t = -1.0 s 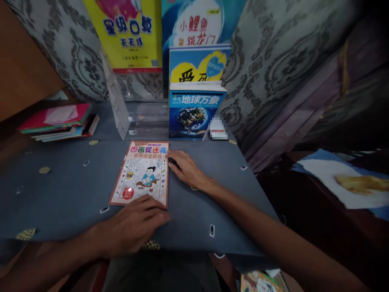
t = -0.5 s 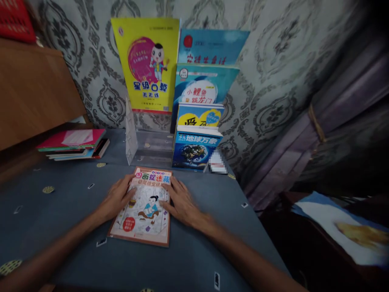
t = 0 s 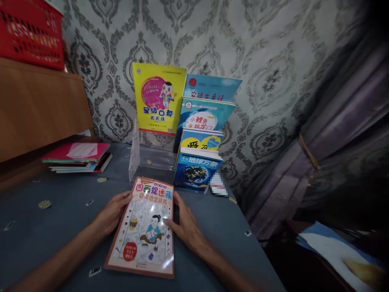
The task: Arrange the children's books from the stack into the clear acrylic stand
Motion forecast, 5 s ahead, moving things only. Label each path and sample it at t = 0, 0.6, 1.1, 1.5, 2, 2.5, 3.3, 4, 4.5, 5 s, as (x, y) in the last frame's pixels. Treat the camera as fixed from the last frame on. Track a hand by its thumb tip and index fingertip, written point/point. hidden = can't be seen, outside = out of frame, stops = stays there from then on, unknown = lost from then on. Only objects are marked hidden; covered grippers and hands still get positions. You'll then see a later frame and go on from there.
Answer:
orange-bordered picture book: (146, 223) (141, 192) (139, 196) (139, 198) (135, 192) (135, 185) (147, 92) (150, 115) (150, 117) (153, 119)
left hand: (138, 198)/(139, 194) (117, 169)/(127, 171) (112, 178)/(125, 179) (112, 180)/(124, 184) (108, 184)/(120, 173) (112, 175)/(117, 181) (124, 88)/(130, 95) (132, 109)/(135, 114) (136, 112)/(138, 118) (137, 112)/(138, 117)
right hand: (165, 218)/(171, 193) (163, 194)/(158, 194) (162, 210)/(156, 206) (162, 210)/(156, 204) (163, 198)/(157, 197) (159, 189)/(157, 193) (176, 106)/(176, 105) (169, 123)/(167, 115) (163, 133)/(162, 116) (159, 146)/(156, 134)

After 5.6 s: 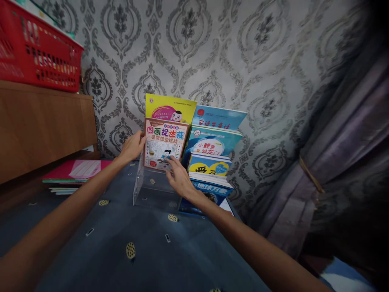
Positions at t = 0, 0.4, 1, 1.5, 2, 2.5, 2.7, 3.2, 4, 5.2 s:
pink picture book: (79, 170) (79, 170) (79, 170) (79, 170) (79, 170) (79, 170) (75, 173) (77, 173) (75, 186) (81, 233)
left hand: (145, 137)/(146, 137) (145, 137)/(145, 143) (144, 138)/(142, 144) (144, 139)/(143, 145) (132, 143)/(135, 145) (96, 175)/(94, 170) (91, 180)/(83, 170) (95, 181)/(90, 171) (81, 202)/(87, 196) (69, 218)/(63, 214)
right hand: (167, 171)/(163, 158) (166, 171)/(162, 158) (165, 181)/(159, 169) (152, 210)/(135, 191) unknown

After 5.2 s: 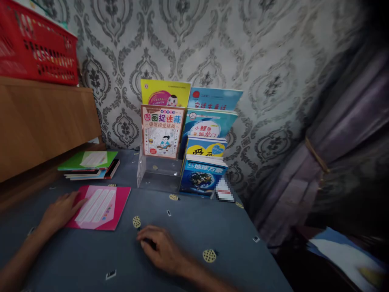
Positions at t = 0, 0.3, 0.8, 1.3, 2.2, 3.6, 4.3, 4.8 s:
pink picture book: (95, 207) (107, 213) (145, 231) (156, 233) (151, 233) stops
left hand: (85, 197)/(79, 194) (95, 203)/(93, 198) (129, 213)/(129, 210) (150, 212)/(159, 207) (143, 202)/(146, 203) (167, 247)/(175, 222) (166, 260)/(180, 231) (168, 270)/(180, 231)
right hand: (143, 242)/(134, 242) (146, 240)/(138, 234) (147, 239)/(144, 221) (148, 238)/(152, 211) (172, 231)/(178, 208) (180, 229)/(182, 211) (181, 242)/(176, 229) (182, 265)/(176, 242)

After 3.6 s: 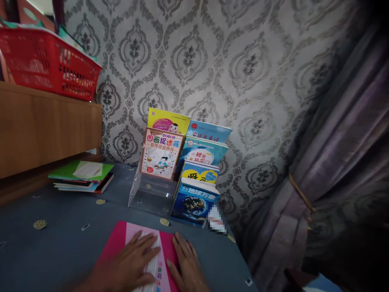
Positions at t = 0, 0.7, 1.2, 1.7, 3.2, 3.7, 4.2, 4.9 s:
pink picture book: (139, 261) (138, 260) (138, 260) (141, 264) (154, 249) (166, 233) (150, 263) (150, 268)
left hand: (150, 282)/(163, 251) outside/(167, 262) outside/(167, 262) (126, 274)/(144, 251) (128, 261)/(141, 256) (146, 218)/(144, 234) (140, 236)/(136, 221) (138, 235)/(140, 229)
right hand: (167, 260)/(170, 238) (166, 277)/(162, 259) outside/(161, 276) outside/(160, 276) (179, 254)/(176, 248) (174, 269)/(166, 262) (171, 273)/(162, 287) (171, 259)/(177, 281)

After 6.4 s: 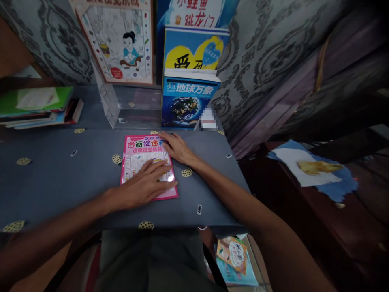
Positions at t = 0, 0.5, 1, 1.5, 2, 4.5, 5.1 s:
pink picture book: (148, 165) (148, 165) (148, 165) (148, 165) (147, 169) (133, 135) (136, 129)
left hand: (165, 189)/(176, 184) (161, 196)/(174, 191) (125, 152)/(133, 145) (126, 153)/(132, 146) (125, 146)/(121, 135) (119, 135)/(118, 135) (122, 141)/(115, 128)
right hand: (163, 144)/(156, 135) (162, 146)/(155, 137) (131, 198)/(114, 196) (148, 196)/(139, 181) (154, 164)/(151, 149) (166, 141)/(160, 141) (169, 139)/(161, 139)

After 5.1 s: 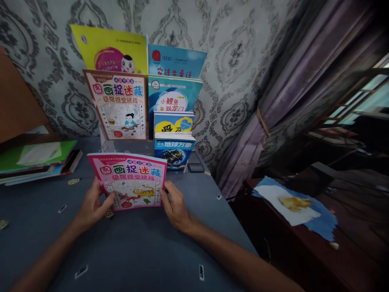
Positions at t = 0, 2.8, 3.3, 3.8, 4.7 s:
pink picture book: (132, 182) (110, 93) (111, 93) (118, 104) (119, 110)
right hand: (160, 190)/(153, 189) (141, 103)/(139, 105) (141, 102)/(139, 104) (143, 104)/(141, 106) (144, 103)/(142, 93)

